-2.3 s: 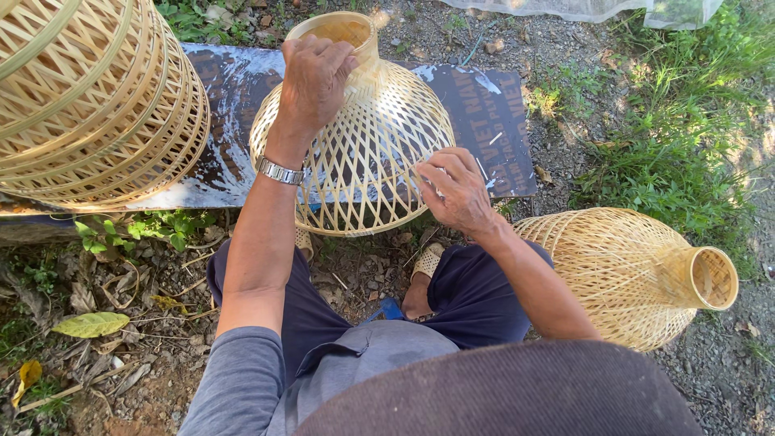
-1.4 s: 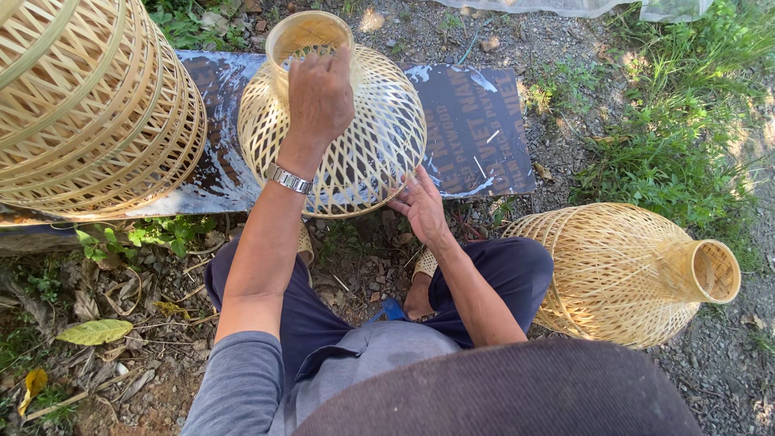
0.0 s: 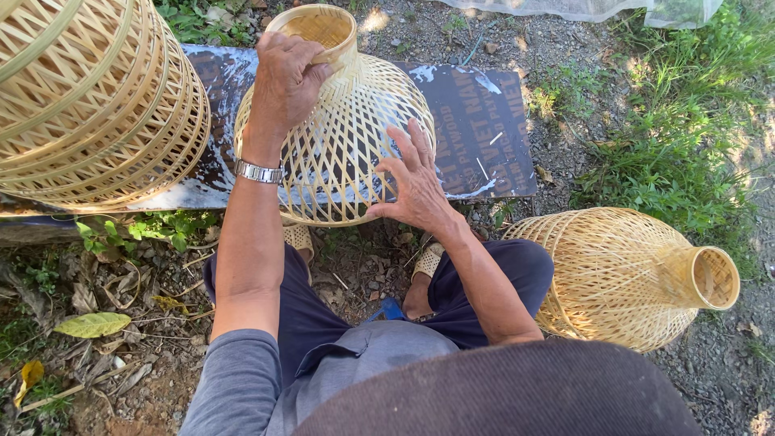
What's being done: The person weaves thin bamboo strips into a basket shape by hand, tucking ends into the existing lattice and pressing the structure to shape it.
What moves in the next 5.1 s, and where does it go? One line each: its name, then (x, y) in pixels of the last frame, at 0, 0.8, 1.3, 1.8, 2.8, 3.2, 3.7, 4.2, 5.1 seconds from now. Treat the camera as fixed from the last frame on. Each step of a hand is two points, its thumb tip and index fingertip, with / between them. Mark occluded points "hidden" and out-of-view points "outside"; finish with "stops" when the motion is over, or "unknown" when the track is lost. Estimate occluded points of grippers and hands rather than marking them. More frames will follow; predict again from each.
left hand: (334, 67)/(326, 52) (328, 65)/(322, 52) (317, 62)/(311, 43) (319, 60)/(309, 46) (337, 49)/(330, 28) (339, 51)/(334, 34) (334, 49)/(328, 21) (327, 54)/(317, 40) (332, 49)/(321, 48)
right hand: (367, 214)/(382, 171) (379, 199)/(401, 167) (392, 187)/(406, 148) (387, 185)/(400, 147) (368, 199)/(385, 168) (361, 199)/(382, 174) (413, 178)/(417, 155) (389, 194)/(410, 163) (361, 198)/(380, 168)

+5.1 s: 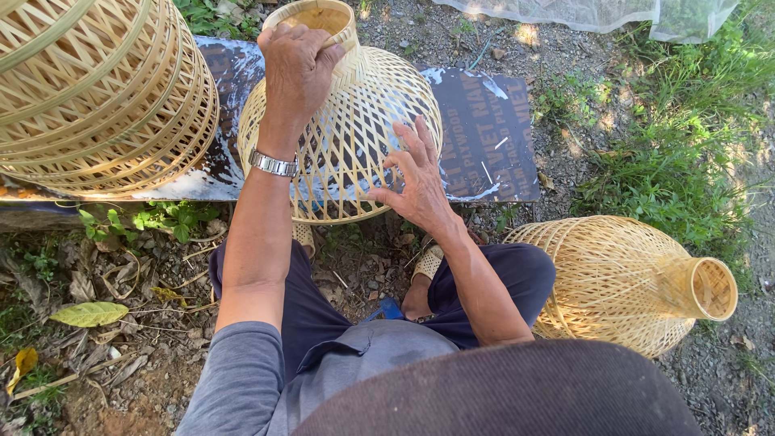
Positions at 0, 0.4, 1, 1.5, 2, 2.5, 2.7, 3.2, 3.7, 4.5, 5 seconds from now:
woven bamboo lampshade with narrow neck: (340, 125) (339, 127) (345, 115) (353, 121) (348, 129) (348, 128) (350, 126) (354, 127) (352, 111) (353, 129) (355, 128)
left hand: (344, 48)/(333, 47) (358, 49)/(339, 55) (337, 34)/(322, 37) (342, 63)/(324, 41) (347, 62)/(328, 55) (347, 60)/(327, 51) (353, 60)/(330, 60) (361, 63)/(337, 62) (335, 48)/(328, 17) (339, 55)/(329, 34) (345, 54)/(338, 31)
right hand: (367, 197)/(387, 169) (350, 206)/(365, 173) (385, 188)/(419, 156) (431, 171)/(448, 147) (368, 192)/(386, 160) (369, 193)/(391, 167) (362, 203)/(381, 172) (359, 197)/(379, 177) (414, 175)/(441, 145) (370, 202)/(392, 167) (368, 207)/(387, 173)

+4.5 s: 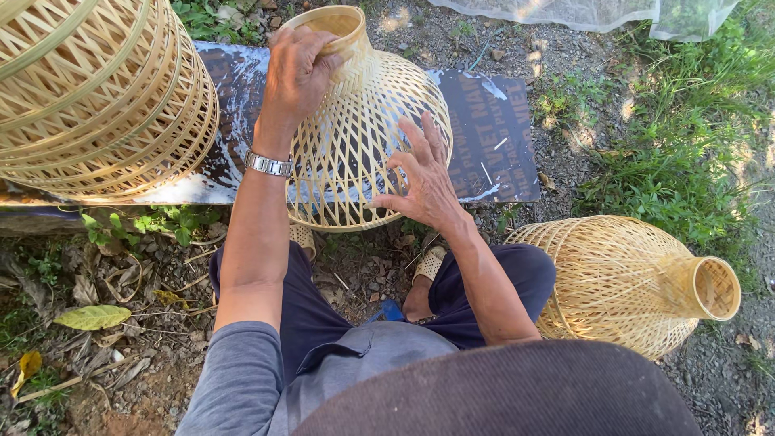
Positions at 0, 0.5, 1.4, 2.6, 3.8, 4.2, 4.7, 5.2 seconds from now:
woven bamboo lampshade with narrow neck: (355, 131) (357, 130) (360, 120) (343, 126) (353, 121) (338, 128) (352, 124) (357, 125)
left hand: (341, 57)/(330, 37) (347, 56)/(339, 34) (341, 44)/(326, 19) (342, 45)/(333, 31) (314, 36)/outside (330, 42)/(319, 46) (347, 62)/(345, 25) (392, 62)/(388, 43)
right hand: (371, 204)/(394, 169) (370, 209)/(389, 174) (385, 187)/(410, 154) (362, 200)/(388, 170) (438, 162)/(442, 140) (437, 165)/(443, 148) (446, 163)/(451, 151) (422, 190)/(424, 170)

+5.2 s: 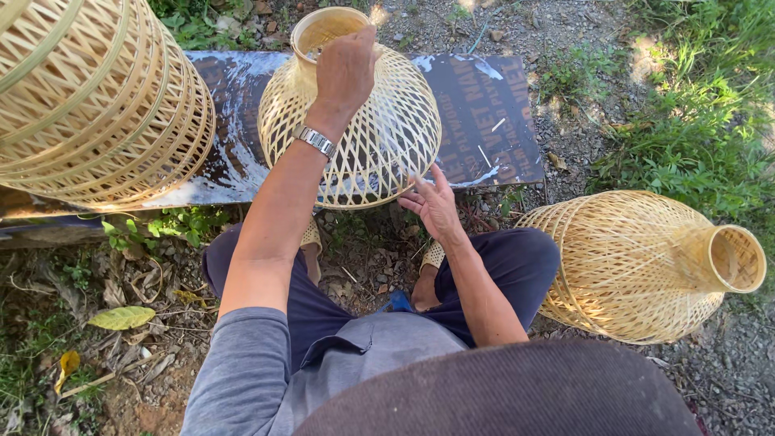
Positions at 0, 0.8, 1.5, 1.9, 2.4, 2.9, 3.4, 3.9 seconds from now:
woven bamboo lampshade with narrow neck: (349, 117) (392, 111) (378, 103) (379, 101) (377, 105) (383, 107) (385, 113) (397, 117)
left hand: (378, 50)/(372, 31) (432, 18)/(436, 12) (469, 2)/outside (476, 8)/outside (471, 1)/outside outside outside outside
right hand: (420, 178)/(423, 158) (433, 189)/(423, 173) (436, 193)/(430, 175) (439, 195)/(433, 178) (437, 199)/(433, 182) (445, 200)/(439, 175) (448, 196)/(443, 177) (456, 198)/(450, 175)

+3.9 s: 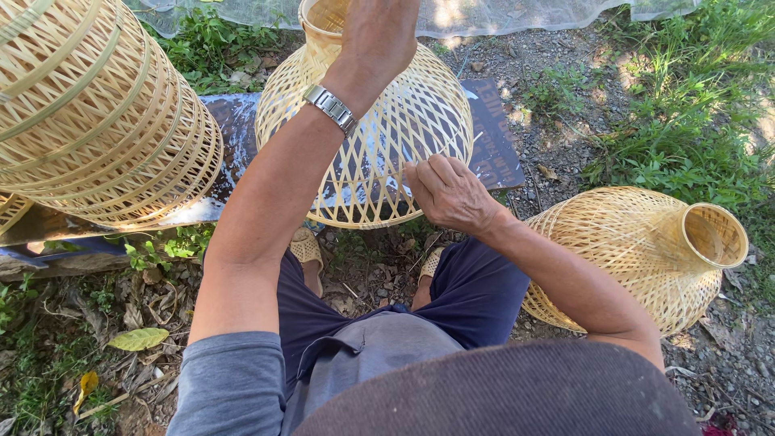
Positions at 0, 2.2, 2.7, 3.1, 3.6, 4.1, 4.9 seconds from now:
woven bamboo lampshade with narrow neck: (363, 121) (722, 198) (669, 253) (659, 252) (651, 252) (652, 254) (665, 245)
left hand: (405, 16)/(413, 1) (365, 197)/(370, 173) (372, 203)/(375, 183) (370, 207)/(373, 186) (367, 209)/(372, 189) (369, 210)/(373, 191) (372, 181)/(376, 158)
right hand: (421, 184)/(411, 162) outside (702, 252)/(736, 255) (690, 253)/(720, 256) (681, 258)/(709, 260) (690, 258)/(711, 264) (697, 268)/(768, 264)

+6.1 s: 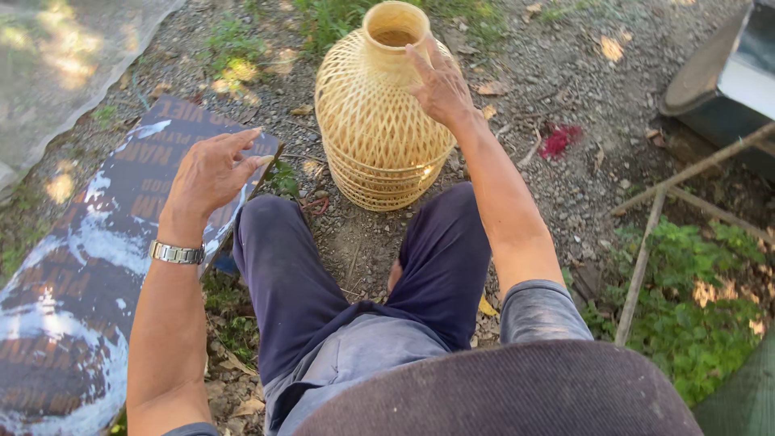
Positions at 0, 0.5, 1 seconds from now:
left hand: (263, 161)/(257, 128) (335, 145)/(338, 114) (442, 122)/(452, 87)
right hand: (415, 95)/(412, 48) (513, 137)/(528, 102) (699, 167)/(733, 115)

